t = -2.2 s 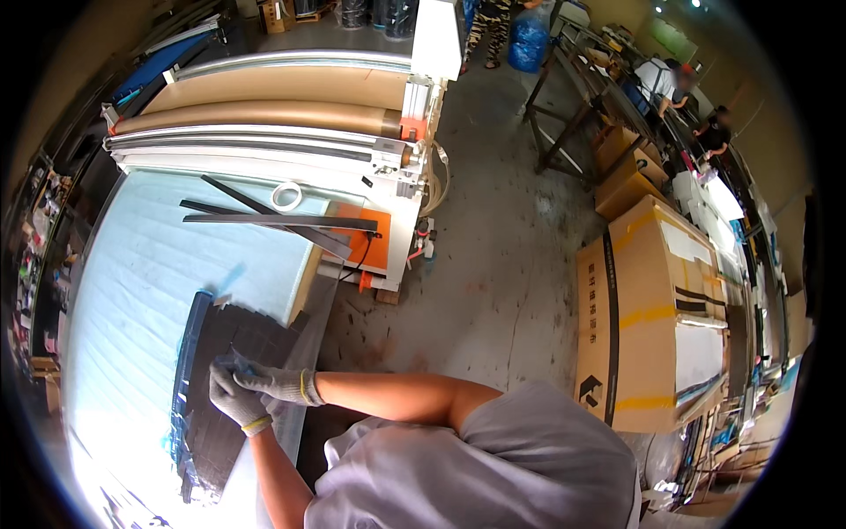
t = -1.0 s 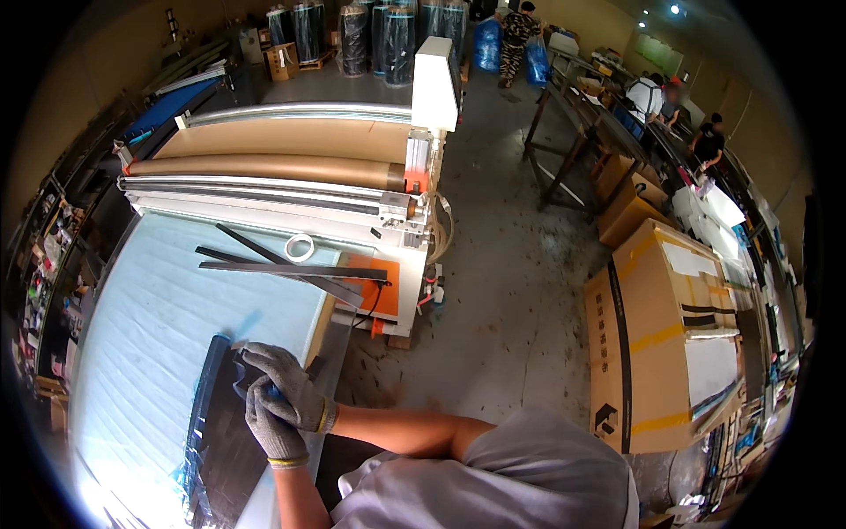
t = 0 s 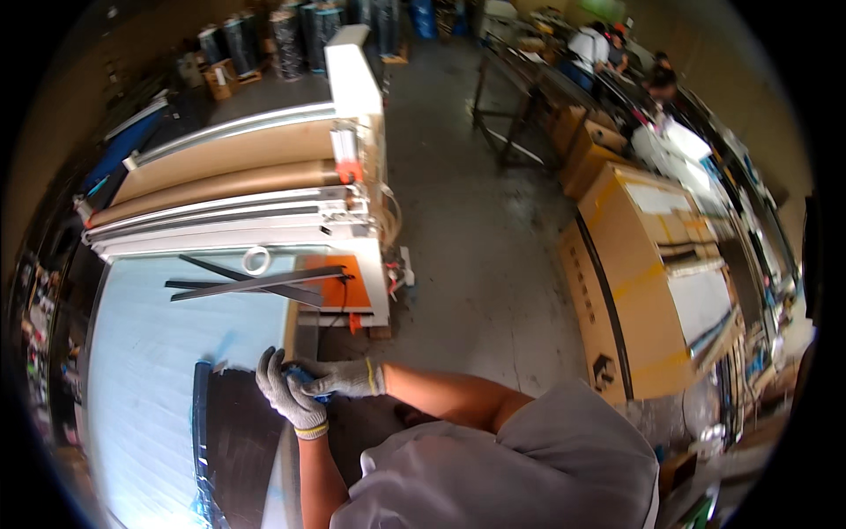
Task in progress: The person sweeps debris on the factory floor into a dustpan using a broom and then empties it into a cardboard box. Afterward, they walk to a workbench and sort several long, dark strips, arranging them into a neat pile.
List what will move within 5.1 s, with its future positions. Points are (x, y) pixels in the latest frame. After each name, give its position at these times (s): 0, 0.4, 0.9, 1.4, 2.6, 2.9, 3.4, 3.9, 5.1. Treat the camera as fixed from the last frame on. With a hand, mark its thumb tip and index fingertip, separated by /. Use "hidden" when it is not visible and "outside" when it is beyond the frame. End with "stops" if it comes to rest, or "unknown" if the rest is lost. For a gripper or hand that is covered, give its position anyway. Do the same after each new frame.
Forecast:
crumpled blue plastic film: (303, 380) (439, 402) (597, 430) outside hidden hidden hidden hidden hidden
left hand: (292, 375)/(279, 352) (432, 389)/(429, 368) (429, 377)/(424, 369) (469, 356)/(463, 354) (454, 268)/(449, 272) (467, 193)/(461, 200) (414, 211)/(410, 221) (371, 91)/(367, 97) (261, 76)/(261, 80)
right hand: (304, 387)/(282, 372) (427, 408)/(429, 391) (592, 438)/(610, 424) outside (591, 299)/(591, 303) (590, 274)/(584, 280) (493, 136)/(494, 140) (464, 130)/(467, 134) (294, 54)/(294, 55)

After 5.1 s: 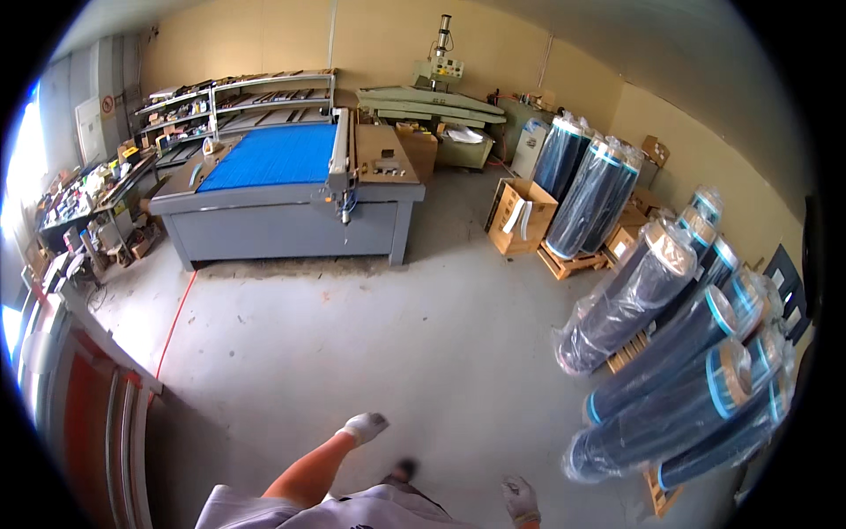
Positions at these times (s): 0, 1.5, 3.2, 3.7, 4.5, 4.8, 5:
straw hand broom with yellow handle: hidden hidden (550, 186) (550, 186) (550, 186) (547, 174) (541, 169)
metal dustpan with long handle: hidden hidden (533, 198) (533, 198) (536, 197) (537, 189) (535, 180)
left hand: (389, 425)/(386, 423) (413, 251)/(413, 255) (486, 147)/(485, 149) (533, 166)/(531, 169) (544, 181)/(544, 185) (544, 172)/(542, 175) (538, 162)/(536, 165)
right hand: (504, 485)/(506, 479) (511, 173)/(512, 174) (524, 149)/(526, 153) (547, 164)/(548, 168) (557, 184)/(560, 186) (552, 171)/(556, 173) (543, 165)/(545, 167)

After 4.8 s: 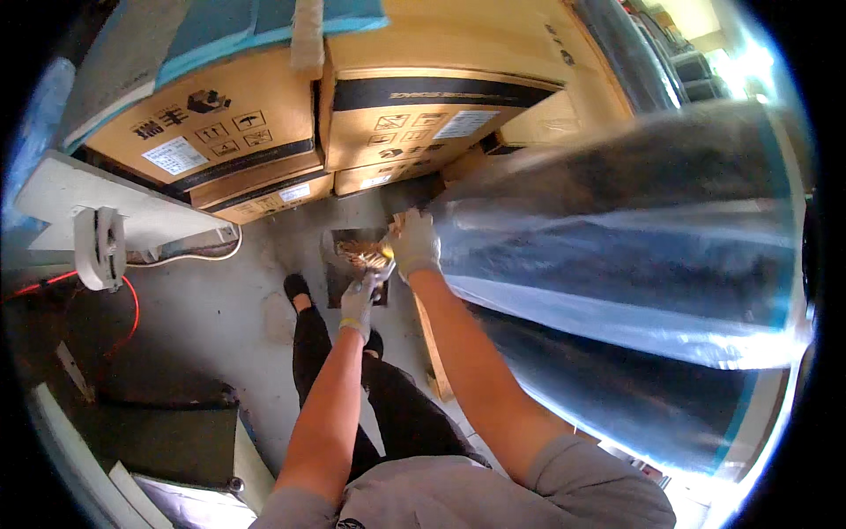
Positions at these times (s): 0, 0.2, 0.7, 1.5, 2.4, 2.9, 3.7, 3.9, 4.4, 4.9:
straw hand broom with yellow handle: (377, 254) (377, 306) (404, 442) outside (601, 517) (635, 483) (633, 468) (649, 450) (640, 440) (637, 451)
metal dustpan with long handle: (357, 268) (331, 279) (368, 391) (511, 511) (583, 465) (625, 417) (646, 383) (653, 380) (662, 372) (672, 369)
left hand: (371, 274)/(371, 278) (353, 331)/(348, 329) (373, 475)/(363, 463) outside (616, 480)/(612, 480) (657, 428)/(652, 427) (675, 386)/(671, 384) (681, 382)/(677, 381) (684, 374)/(681, 374) (691, 371)/(688, 371)
right hand: (393, 234)/(406, 215) (418, 331)/(430, 316) (434, 496)/(437, 492) outside outside (621, 499)/(618, 500) (637, 466)/(633, 469) (653, 450)/(649, 452) (644, 441)/(641, 444) (643, 443)/(646, 444)

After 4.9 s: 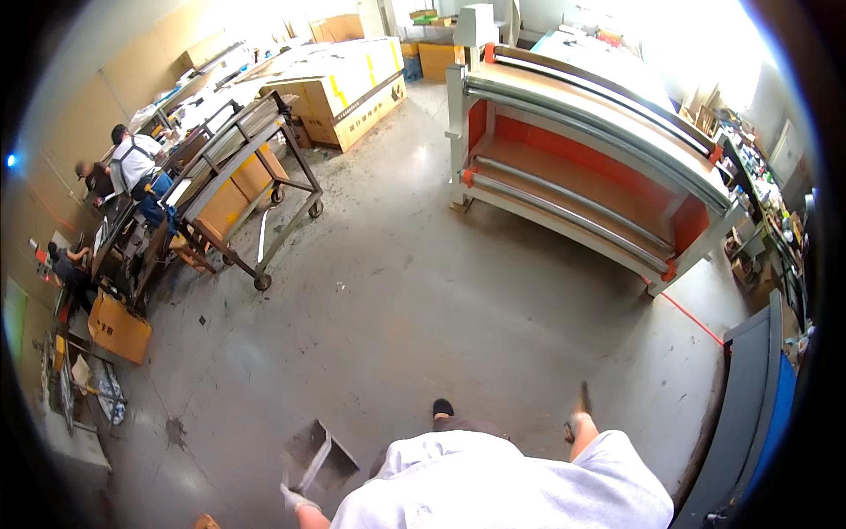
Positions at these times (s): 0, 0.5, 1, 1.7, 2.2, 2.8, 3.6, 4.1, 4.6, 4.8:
straw hand broom with yellow handle: (583, 401) (416, 209) (418, 157) (447, 140) (437, 150) (415, 137) (424, 153) (391, 165) (371, 169) (365, 169)
metal dustpan with long handle: (319, 458) (295, 291) (333, 174) (385, 144) (392, 155) (381, 151) (373, 159) (373, 165) (357, 183) (346, 191)
white paper strip scraps: hidden (460, 171) (460, 171) (460, 171) (439, 150) (382, 148) (382, 148) (374, 160) (361, 179) (350, 184)
left hand: (275, 482)/(286, 482) (258, 306)/(266, 318) (307, 175)/(307, 185) (379, 146)/(374, 153) (386, 157)/(381, 161) (378, 154)/(373, 158) (365, 161)/(362, 167) (367, 168)/(361, 174) (344, 186)/(338, 197) (333, 201)/(337, 208)
right hand: (563, 421)/(569, 428) (432, 242)/(443, 241) (421, 170)/(432, 175) (443, 148)/(446, 151) (431, 158)/(438, 160) (422, 140)/(427, 140) (426, 160)/(433, 160) (392, 171)/(399, 174) (392, 170)/(390, 172) (393, 165)/(387, 166)

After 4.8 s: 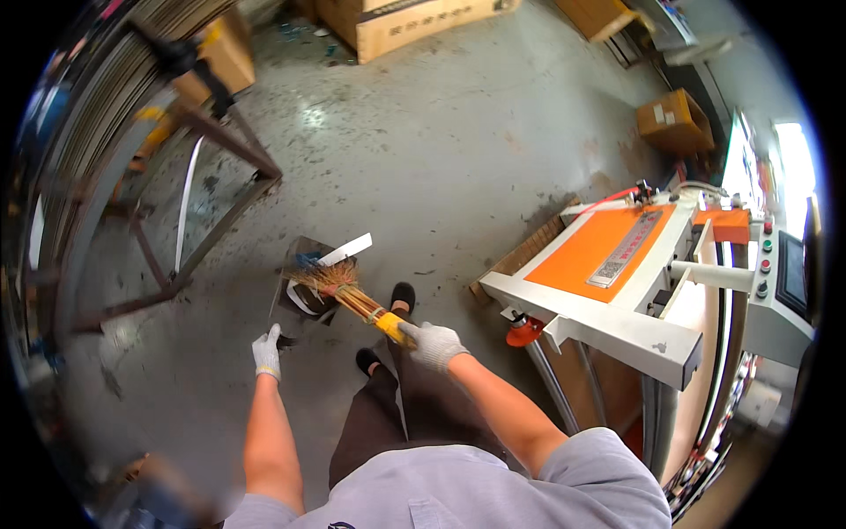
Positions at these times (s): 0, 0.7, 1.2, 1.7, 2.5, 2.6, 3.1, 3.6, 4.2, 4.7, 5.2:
straw hand broom with yellow handle: (357, 300) (388, 251) (325, 312) (267, 427) outside outside outside outside outside outside outside
metal dustpan with long handle: (309, 282) (284, 358) (280, 360) (260, 454) outside outside outside outside outside outside outside
white paper strip scraps: (320, 271) (281, 355) (278, 357) (258, 443) outside outside outside outside outside outside outside
left hand: (277, 326)/(283, 339) (284, 383)/(287, 389) (286, 381)/(288, 384) (275, 477)/(284, 474) outside outside outside outside outside outside outside
right hand: (415, 349)/(403, 326) (431, 292)/(437, 274) (360, 351)/(360, 334) (324, 435)/(304, 419) outside outside outside outside outside outside outside

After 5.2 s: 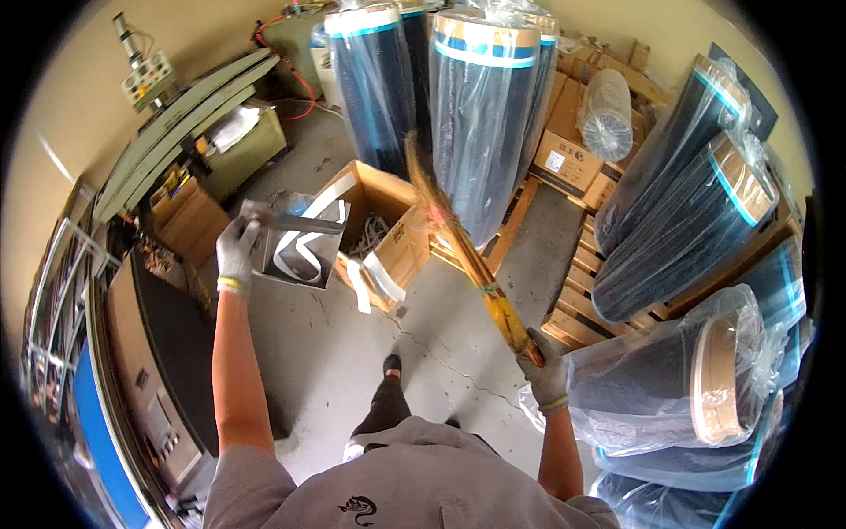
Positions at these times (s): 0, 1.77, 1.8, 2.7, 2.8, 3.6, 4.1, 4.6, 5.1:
straw hand broom with yellow handle: (469, 258) (335, 187) (328, 186) (292, 127) (298, 120) (356, 100) (373, 104) (372, 108) (364, 107)
metal dustpan with long handle: (299, 245) (260, 194) (256, 188) (226, 128) (234, 122) (330, 91) (332, 104) stops
left hand: (256, 222)/(260, 220) (218, 170)/(218, 179) (213, 170)/(213, 178) (209, 121)/(211, 125) (220, 114)/(222, 117) (322, 87)/(320, 90) (327, 106)/(325, 108) stops
right hand: (519, 360)/(531, 334) (341, 242)/(359, 237) (332, 237)/(351, 232) (291, 138)/(302, 141) (294, 132)/(304, 136) (344, 109)/(353, 111) (369, 110)/(374, 110) (367, 114)/(373, 113) (360, 113)/(365, 112)

